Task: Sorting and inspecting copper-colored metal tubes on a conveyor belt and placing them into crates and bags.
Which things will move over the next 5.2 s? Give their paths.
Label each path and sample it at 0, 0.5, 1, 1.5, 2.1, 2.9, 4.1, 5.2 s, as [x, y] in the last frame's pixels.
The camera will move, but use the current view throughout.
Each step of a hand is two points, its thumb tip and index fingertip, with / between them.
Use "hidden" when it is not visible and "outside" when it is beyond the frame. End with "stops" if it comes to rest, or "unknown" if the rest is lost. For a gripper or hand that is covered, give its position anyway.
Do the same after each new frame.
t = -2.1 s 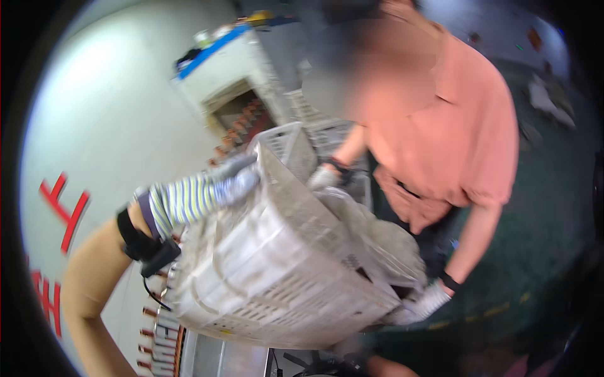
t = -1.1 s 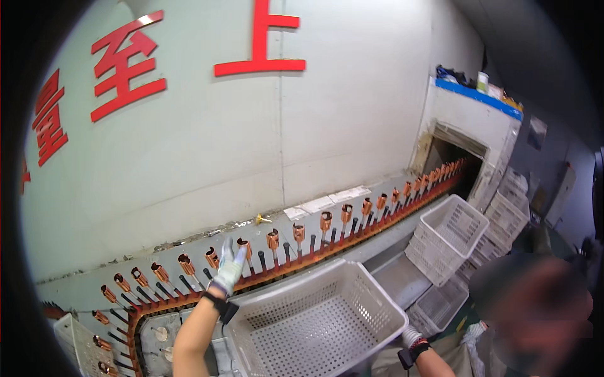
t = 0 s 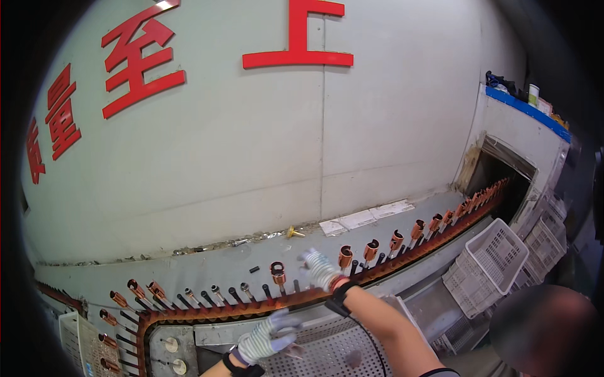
left hand: [291, 337]/[293, 323] [319, 352]/[322, 344] [340, 351]/[346, 341] [348, 327]/[351, 318] [283, 263]/[282, 255] [298, 287]/[301, 290] [344, 288]/[345, 292] [306, 343]/[297, 332]
right hand: [298, 269]/[299, 262] [322, 259]/[325, 255] [349, 245]/[351, 235] [343, 270]/[344, 261] [299, 290]/[296, 281] [334, 325]/[334, 315] [361, 278]/[359, 264] [341, 266]/[344, 260]

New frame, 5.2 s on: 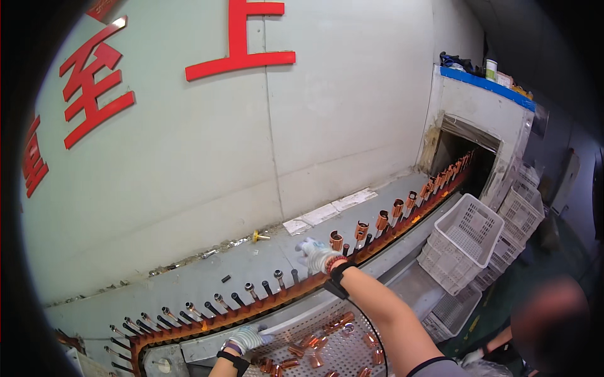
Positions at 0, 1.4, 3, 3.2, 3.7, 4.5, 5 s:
bunch of copper tubes: hidden hidden [371, 296] [315, 309] [137, 367] hidden hidden
left hand: [273, 339]/[265, 328] [272, 272]/[281, 274] [312, 287]/[310, 282] [306, 328]/[296, 296] [143, 371]/[146, 370] [181, 300]/[183, 291] [262, 311]/[265, 309]
right hand: [294, 256]/[296, 249] [319, 252]/[319, 234] [375, 305]/[370, 284] [318, 320]/[309, 298] [242, 271]/[241, 265] [248, 285]/[244, 268] [278, 266]/[275, 250]

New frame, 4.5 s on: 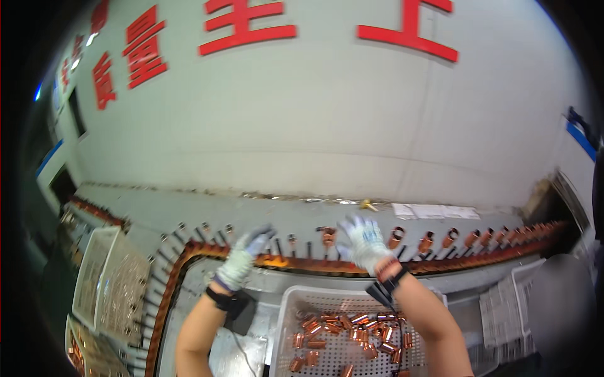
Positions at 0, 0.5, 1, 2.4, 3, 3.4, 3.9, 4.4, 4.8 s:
copper tube: hidden hidden hidden [455, 242] [417, 241] hidden hidden hidden hidden
copper tube: hidden hidden hidden hidden hidden hidden [517, 235] [517, 235] [455, 249]
left hand: [265, 239]/[270, 230] [343, 285]/[345, 284] [382, 300]/[382, 297] [396, 243]/[393, 235] [446, 201]/[442, 196] [484, 291]/[484, 278] [496, 307]/[495, 299] [501, 338]/[496, 337] [479, 226]/[474, 229]
right hand: [340, 252]/[344, 235] [383, 248]/[387, 230] [411, 242]/[415, 231] [411, 255]/[409, 241] [454, 276]/[450, 268] [468, 241]/[468, 234] [490, 235]/[490, 232] [502, 230]/[503, 226] [488, 289]/[486, 279]

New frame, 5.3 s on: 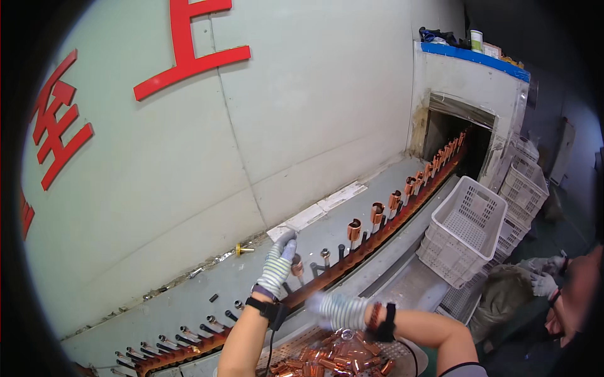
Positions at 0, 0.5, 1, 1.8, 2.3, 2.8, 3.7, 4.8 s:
copper tube: hidden [381, 219] [317, 249] hidden hidden hidden hidden hidden
left hand: [301, 249]/[303, 245] [287, 352]/[282, 337] [265, 360]/[257, 348] [257, 366]/[251, 354] [260, 364]/[251, 350] [259, 364]/[251, 351] [259, 363]/[252, 350] [257, 362]/[246, 347]
right hand: [324, 312]/[317, 300] [320, 268]/[318, 265] [311, 259]/[313, 247] [297, 344]/[296, 337] [285, 353]/[278, 346] [280, 357]/[283, 351] [321, 255]/[325, 248] outside/[358, 363]

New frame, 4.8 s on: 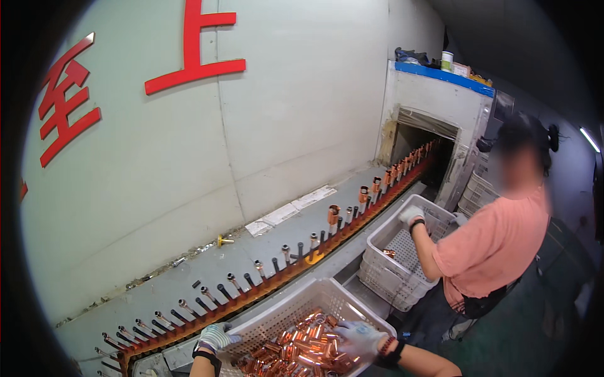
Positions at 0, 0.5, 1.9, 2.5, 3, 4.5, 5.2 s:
copper tube: hidden hidden [355, 206] [355, 206] [246, 261] hidden hidden
left hand: [241, 339]/[229, 327] [186, 370]/[174, 360] [261, 259]/[248, 237] [293, 339]/[299, 327] [244, 270]/[240, 252] [281, 365]/[285, 358] [238, 236]/[235, 232]
right hand: [337, 350]/[335, 331] [370, 355]/[373, 352] [372, 337]/[377, 337] [376, 339]/[381, 338] [372, 341]/[376, 341] [374, 342]/[378, 342] [361, 344]/[366, 344]

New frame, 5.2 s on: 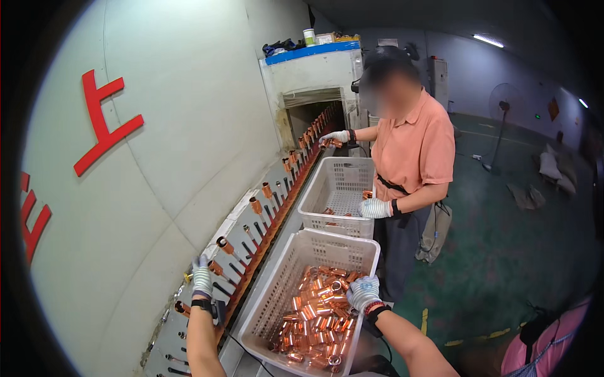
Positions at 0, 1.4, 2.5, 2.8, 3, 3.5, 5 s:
left hand: [201, 256]/[199, 256] [282, 291]/[284, 296] [300, 338]/[296, 333] [252, 304]/[243, 293] [203, 273]/[196, 271] [298, 325]/[299, 316] [264, 310]/[264, 305]
right hand: [350, 292]/[355, 291] [361, 289]/[362, 286] [361, 303]/[365, 297] [360, 299]/[364, 296] [357, 300]/[361, 296] [363, 297]/[366, 295] [363, 293]/[366, 290]

